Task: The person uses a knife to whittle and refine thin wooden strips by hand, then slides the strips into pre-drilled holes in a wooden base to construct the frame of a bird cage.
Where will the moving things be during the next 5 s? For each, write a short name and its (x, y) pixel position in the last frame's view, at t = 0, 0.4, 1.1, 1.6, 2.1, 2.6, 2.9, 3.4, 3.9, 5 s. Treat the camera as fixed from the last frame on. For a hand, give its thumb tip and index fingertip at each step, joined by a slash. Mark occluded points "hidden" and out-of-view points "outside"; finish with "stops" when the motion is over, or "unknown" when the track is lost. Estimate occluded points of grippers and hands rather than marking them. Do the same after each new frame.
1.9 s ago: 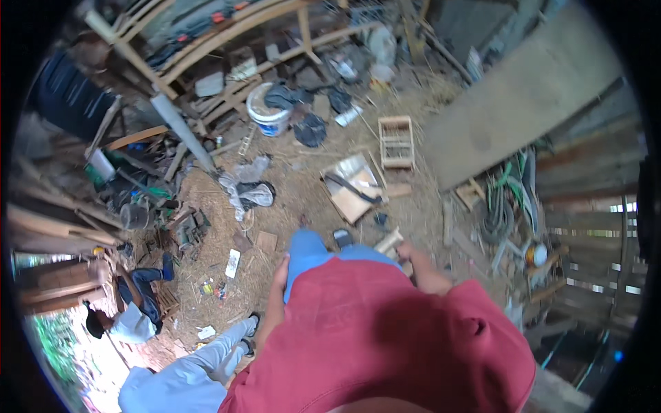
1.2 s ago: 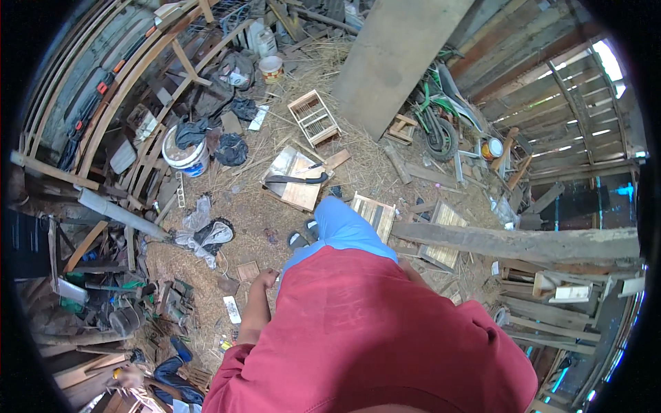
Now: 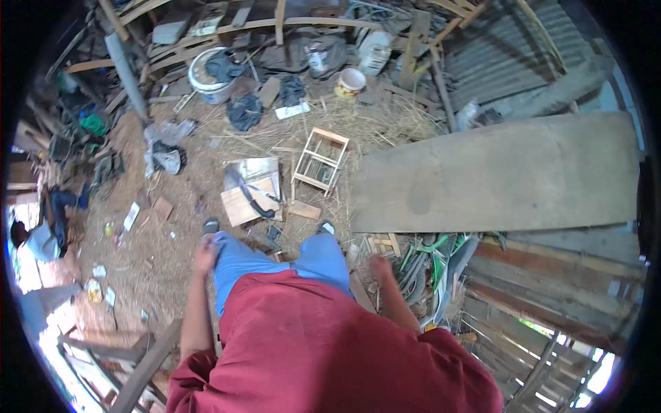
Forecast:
left hand: (214, 242)/(215, 236) (258, 272)/(257, 265) (214, 272)/(216, 272) (227, 296)/(228, 295) (198, 255)/(196, 251) (185, 234)/(182, 227) (185, 239)/(181, 235) (182, 234)/(182, 234) (173, 233)/(176, 232) (241, 232)/(241, 229)
right hand: (369, 256)/(366, 260) (338, 235)/(336, 235) (284, 268)/(285, 267) (301, 278)/(303, 275) (305, 213)/(304, 209) (293, 216)/(293, 213) (295, 224)/(297, 218) (282, 230)/(285, 226) (294, 229)/(297, 226) (295, 216)/(296, 208)

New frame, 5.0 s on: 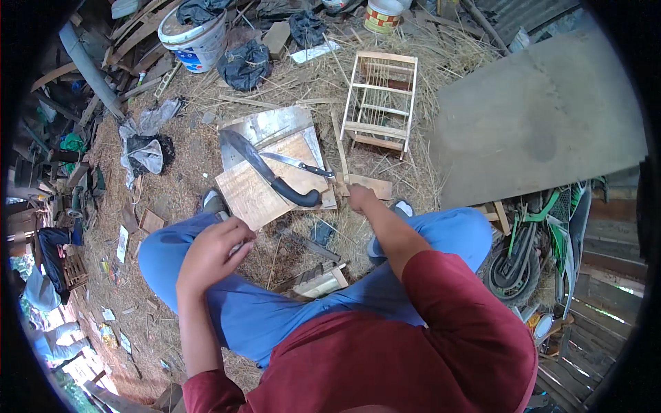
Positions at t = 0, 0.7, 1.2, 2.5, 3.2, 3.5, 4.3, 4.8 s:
long pale wooden strip: (339, 145) (339, 145) (343, 155) (262, 72) (219, 107) (246, 131) (236, 172) (235, 168)
left hand: (249, 244)/(248, 236) (232, 250)/(228, 245) (233, 245)/(231, 238) (205, 142)/(209, 127) (216, 118)/(223, 116) (244, 130)/(249, 130) (239, 184)/(241, 182) (239, 177)/(241, 174)
right hand: (351, 202)/(349, 189) (342, 184)/(342, 174) (347, 170)/(349, 166) (303, 151)/(299, 138) (278, 155)/(276, 153) (281, 179)/(280, 178) (291, 216)/(292, 210) (301, 193)/(300, 196)

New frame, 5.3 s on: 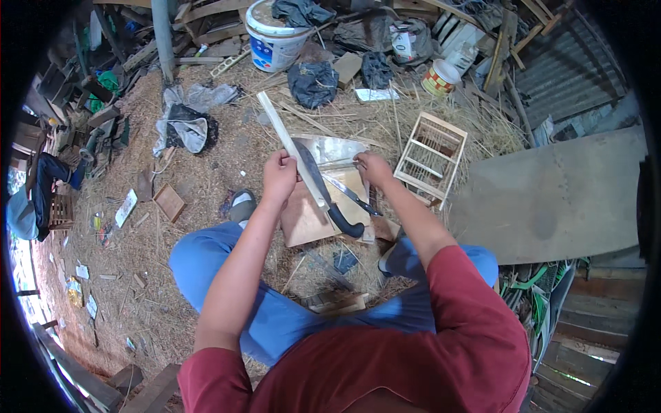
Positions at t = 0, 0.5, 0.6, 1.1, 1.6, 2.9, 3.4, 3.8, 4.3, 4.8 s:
long pale wooden strip: (291, 150) (293, 150) (288, 149) (293, 149) (293, 147) (285, 167) (288, 165) (270, 160) (234, 186) (234, 186)
short thin wooden strip: (367, 141) (367, 141) (367, 141) (354, 127) (373, 122) (374, 215) (383, 188) (368, 175) (353, 186) (322, 183)
left hand: (294, 158)/(297, 155) (294, 158)/(296, 155) (290, 157)/(293, 155) (291, 157)/(293, 155) (293, 154)/(297, 153) (287, 177)/(288, 170) (286, 179)/(288, 164) (269, 175)/(266, 158) (229, 179)/(219, 171) (297, 173)/(300, 163)
right hand: (361, 166)/(357, 160) (358, 167)/(356, 162) (360, 166)/(358, 162) (370, 145)/(372, 142) (389, 144)/(387, 147) (376, 231)/(374, 231) (382, 207)/(381, 205) (374, 199)/(370, 195) (361, 205)/(358, 195) (345, 215)/(339, 208)

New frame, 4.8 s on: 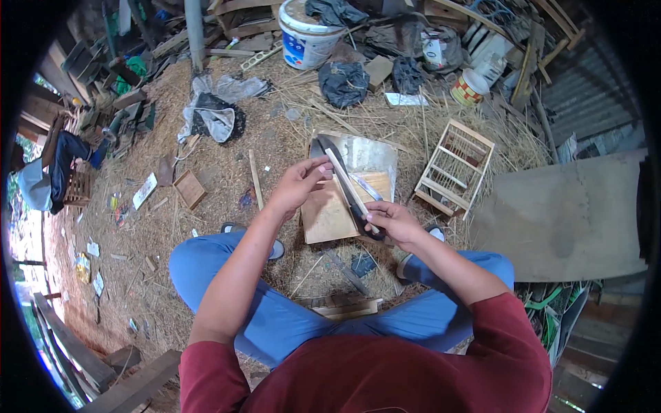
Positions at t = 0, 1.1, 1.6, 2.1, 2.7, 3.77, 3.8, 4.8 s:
short thin wooden strip: (347, 182) (310, 162) (298, 158) (369, 194) (409, 203) (374, 183) (372, 183) (287, 125)
left hand: (323, 168)/(327, 160) (295, 140)/(292, 141) (290, 127)/(287, 130) (277, 136)/(275, 138) (279, 157)/(276, 155) (365, 172)/(367, 171) (363, 173)/(364, 172) (290, 124)/(295, 121)
right hand: (368, 216)/(363, 208) (348, 222)/(358, 213) (355, 214)/(358, 211) (380, 223)/(384, 220) (414, 214)/(412, 208) (378, 211)/(378, 205) (375, 211)/(376, 206) (360, 223)/(369, 217)

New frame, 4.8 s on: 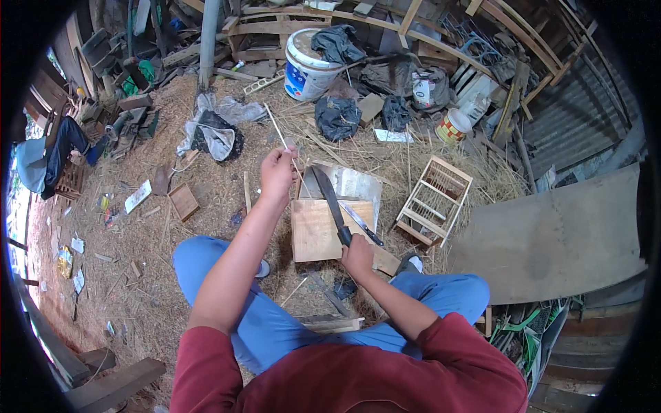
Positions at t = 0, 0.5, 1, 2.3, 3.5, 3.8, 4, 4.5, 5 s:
short thin wooden strip: (287, 150) (290, 137) (317, 176) (331, 143) (337, 128) (348, 121) (360, 133) (334, 126) (319, 123)
machete with curved black handle: (334, 206) (332, 184) (333, 187) (344, 189) stops
small black-handled knife: (362, 223) (362, 223) (362, 223) (364, 165) (349, 154) (354, 152) (402, 102) (347, 139) (320, 147)
left hand: (290, 149)/(295, 148) (286, 152)/(294, 149) (308, 188)/(313, 183) (316, 171)/(321, 174) (331, 157)/(335, 162) (335, 158)/(339, 162) (343, 166)/(348, 174) (325, 158)/(333, 169) (308, 161)/(318, 170)
right hand: (344, 246)/(353, 241) (366, 198)/(365, 188) (362, 204)/(360, 192) (372, 183)/(376, 177) (355, 165)/(360, 159) (361, 161)/(369, 156) (391, 123)/(386, 123) (348, 152)/(358, 155) (339, 140)/(355, 140)

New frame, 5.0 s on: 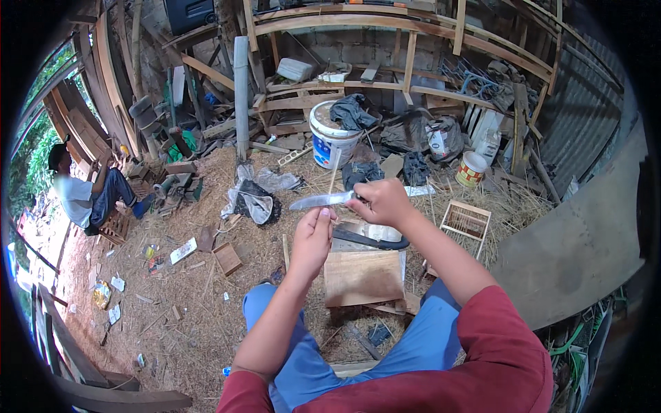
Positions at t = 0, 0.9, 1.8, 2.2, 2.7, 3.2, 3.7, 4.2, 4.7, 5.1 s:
short thin wooden strip: (333, 181) (332, 186) (354, 182) (359, 183) (356, 201) (330, 180) (290, 181) (313, 191) (360, 252) (358, 264)
small black-handled knife: (334, 198) (387, 129) (406, 148) (386, 162) (403, 145) (372, 195) (387, 196) (399, 209) (383, 238) (366, 259)
left hand: (327, 210)/(336, 217) (325, 214)/(335, 220) (345, 215)/(351, 222) (352, 207)/(358, 212) (357, 200)/(364, 207) (314, 185)/(323, 179) (280, 181)/(282, 170) (307, 192)/(307, 186) (350, 231)/(350, 229) (352, 257)/(351, 254)
right hand: (351, 193)/(366, 192) (392, 143)/(405, 155) (407, 158)/(412, 170) (388, 173)/(388, 188) (407, 175)/(401, 190) (361, 226)/(363, 227) (381, 224)/(385, 224) (397, 235)/(400, 234) (387, 260)/(378, 263) (371, 277)/(368, 280)

